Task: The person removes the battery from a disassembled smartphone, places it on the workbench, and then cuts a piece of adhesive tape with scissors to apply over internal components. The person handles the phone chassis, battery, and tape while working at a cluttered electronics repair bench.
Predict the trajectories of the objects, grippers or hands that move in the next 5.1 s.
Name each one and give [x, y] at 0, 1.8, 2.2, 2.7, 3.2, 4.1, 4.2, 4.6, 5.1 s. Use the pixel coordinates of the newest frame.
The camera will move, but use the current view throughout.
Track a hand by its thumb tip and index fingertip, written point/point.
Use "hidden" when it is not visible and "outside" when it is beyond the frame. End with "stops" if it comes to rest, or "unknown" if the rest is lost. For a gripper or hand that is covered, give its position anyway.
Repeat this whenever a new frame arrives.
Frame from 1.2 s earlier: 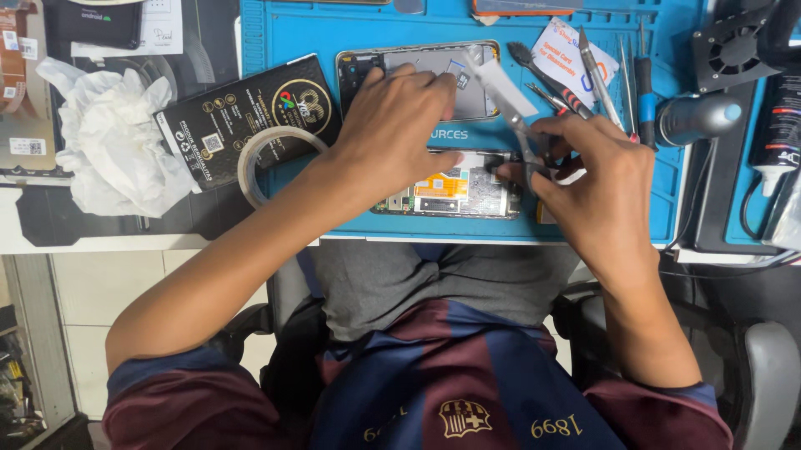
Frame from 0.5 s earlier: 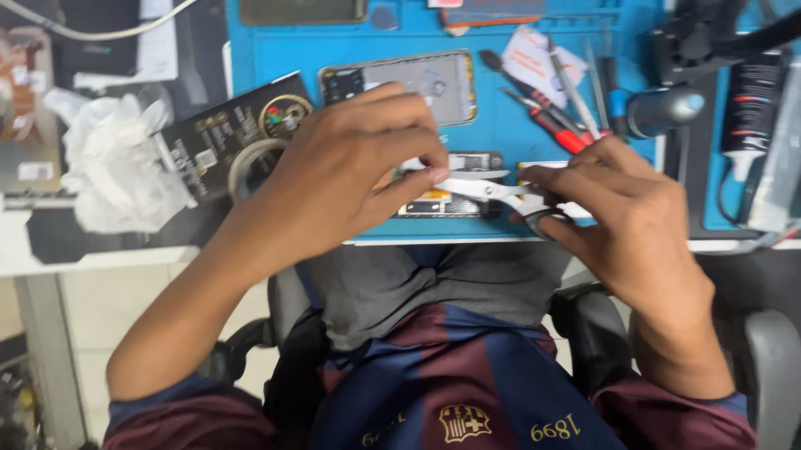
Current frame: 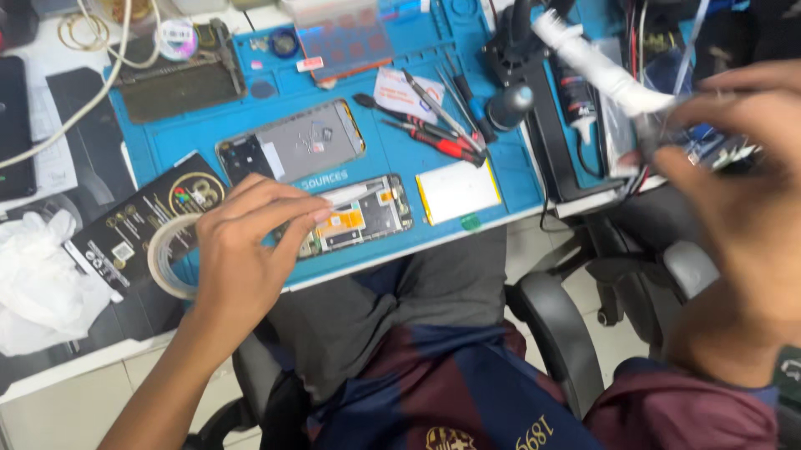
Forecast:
white adhesive tape strip: [343, 196] [323, 220] [354, 223] [348, 215] [349, 222] stops
left hand: [320, 213]/[322, 201] [310, 229]/[316, 221] [325, 233]/[329, 224] [326, 234]/[327, 222] [320, 231]/[326, 223] [328, 226]/[312, 186] stops
right hand: [652, 157]/[675, 128] [252, 99]/[248, 87] [386, 208]/[375, 197] [380, 214]/[384, 202] [380, 211]/[375, 202] [381, 223]/[382, 208] stops

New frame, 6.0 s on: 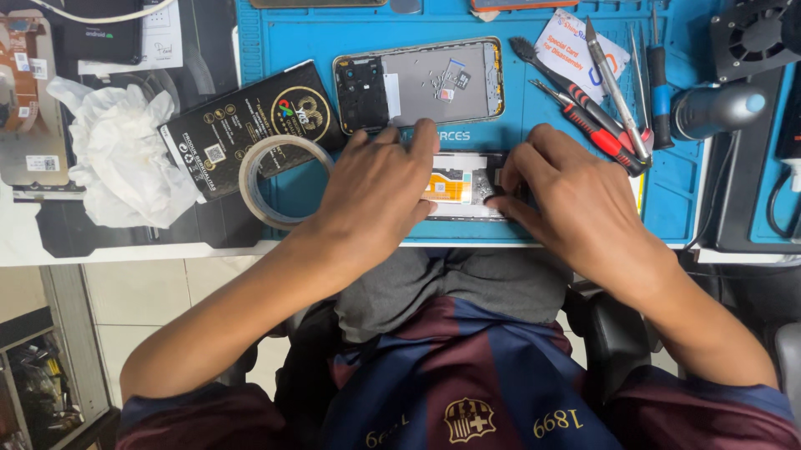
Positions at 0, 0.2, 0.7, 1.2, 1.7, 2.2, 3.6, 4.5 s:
open phone chassis with orange flex cable: [452, 185] [452, 185] [452, 185] [452, 185] [452, 185] [452, 185] [452, 185] [481, 191]
green plastic pry pick: hidden hidden hidden hidden hidden [589, 240] [643, 160] hidden
left hand: [419, 198]/[423, 143] [433, 219]/[431, 197] [430, 239]/[423, 212] [435, 234]/[430, 214] [442, 233]/[434, 208] [387, 213]/[366, 162] [430, 207]/[417, 173] [476, 243]/[414, 61]
right hand: [497, 204]/[515, 181] [488, 232]/[492, 206] [473, 256]/[491, 212] [475, 247]/[486, 211] [475, 249]/[483, 212] [620, 242]/[628, 216] [663, 152]/[665, 150] [643, 98]/[637, 58]

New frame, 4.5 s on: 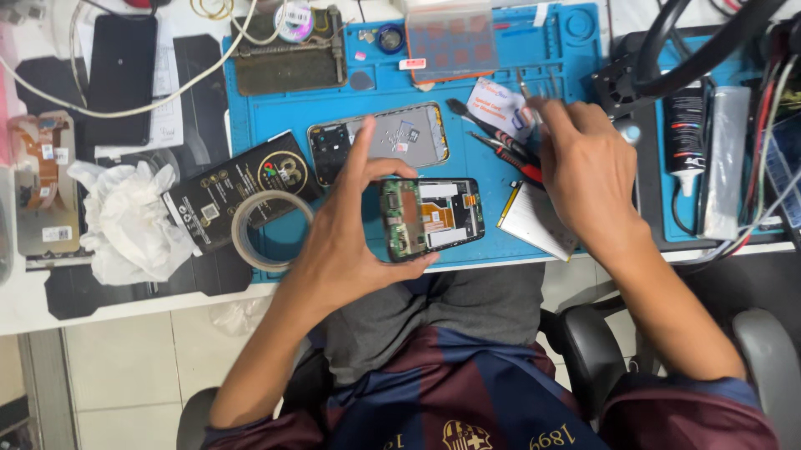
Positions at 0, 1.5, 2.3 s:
open phone chassis with orange flex cable: [432, 216] [389, 120] [391, 115]
silver craft knife: hidden [501, 189] [464, 192]
left hand: [433, 259]/[363, 124] [306, 63]/[434, 49] [315, 60]/[431, 60]
right hand: [547, 136]/[535, 108] [470, 189]/[483, 176] [423, 185]/[442, 176]

